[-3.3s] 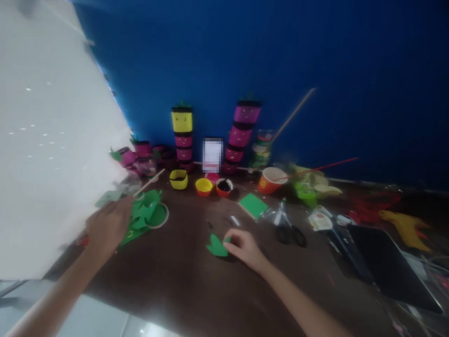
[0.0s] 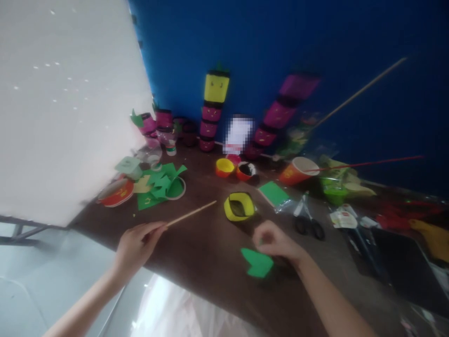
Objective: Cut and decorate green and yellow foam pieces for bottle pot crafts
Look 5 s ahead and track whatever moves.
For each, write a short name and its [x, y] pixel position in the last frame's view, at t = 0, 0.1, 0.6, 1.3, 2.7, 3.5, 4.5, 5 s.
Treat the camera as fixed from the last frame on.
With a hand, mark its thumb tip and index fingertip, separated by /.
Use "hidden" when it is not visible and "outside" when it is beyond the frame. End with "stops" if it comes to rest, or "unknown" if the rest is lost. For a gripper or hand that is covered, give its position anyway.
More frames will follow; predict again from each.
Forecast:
thin wooden skewer: [180, 219] [175, 213] [192, 193] [186, 203] stops
green foam leaf cutout: [257, 264] [267, 260] [277, 203] [254, 182] [242, 191] [241, 190] [243, 192] [212, 146]
yellow bottle pot with black band: [239, 207] [239, 207] [239, 207] [239, 207] [240, 207] [239, 207] [240, 209] [211, 165]
left hand: [162, 228]/[165, 225] [162, 223]/[164, 220] [205, 210]/[207, 190] [232, 224]/[226, 186] [235, 220]/[225, 182] [235, 220]/[226, 183] [241, 226]/[228, 181] [217, 178]/[193, 142]
right hand: [259, 247]/[258, 242] [270, 243]/[264, 237] [282, 206]/[281, 206] [262, 187]/[261, 183] [257, 194]/[246, 189] [265, 179]/[243, 184] [283, 184]/[259, 185] [283, 186]/[263, 188]

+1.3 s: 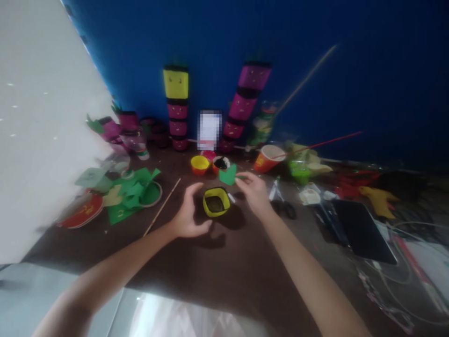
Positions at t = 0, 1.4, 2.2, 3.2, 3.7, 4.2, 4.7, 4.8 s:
green foam leaf cutout: [228, 175] [217, 186] [217, 186] [219, 187] [181, 145] [174, 142] stops
yellow bottle pot with black band: [216, 202] [217, 203] [217, 203] [218, 204] [183, 165] [176, 158] stops
left hand: [211, 220]/[200, 184] [214, 217]/[199, 180] [213, 216]/[200, 181] [220, 221]/[201, 179] [190, 178]/[159, 143] [179, 169]/[161, 136] [157, 173]/[165, 159] [166, 186]/[174, 175]
right hand: [236, 179]/[235, 176] [231, 187]/[220, 183] [236, 172]/[217, 179] [253, 174]/[232, 178] [254, 175]/[236, 180] [247, 184]/[235, 187] [282, 163]/[277, 164] [275, 174]/[273, 171]

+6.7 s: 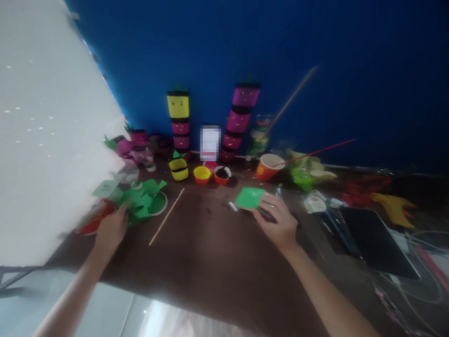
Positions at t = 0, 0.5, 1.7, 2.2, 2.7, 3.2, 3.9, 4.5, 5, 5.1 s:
green paper squares in clear packet: [250, 198] [225, 221] stops
pale yellow paper template: [123, 210] [204, 205] [236, 219] [234, 216] [234, 222] stops
pen with black grip: hidden hidden [322, 217] [334, 240] [252, 211] stops
left hand: [125, 212]/[127, 202] [190, 220]/[195, 210] [226, 237]/[236, 232] [229, 242]/[237, 231] [229, 250]/[232, 232] stops
right hand: [255, 209]/[257, 206] [273, 203]/[262, 205] [315, 219]/[316, 215] [292, 222]/[299, 230] [227, 199]/[234, 209] [231, 202]/[240, 215] stops

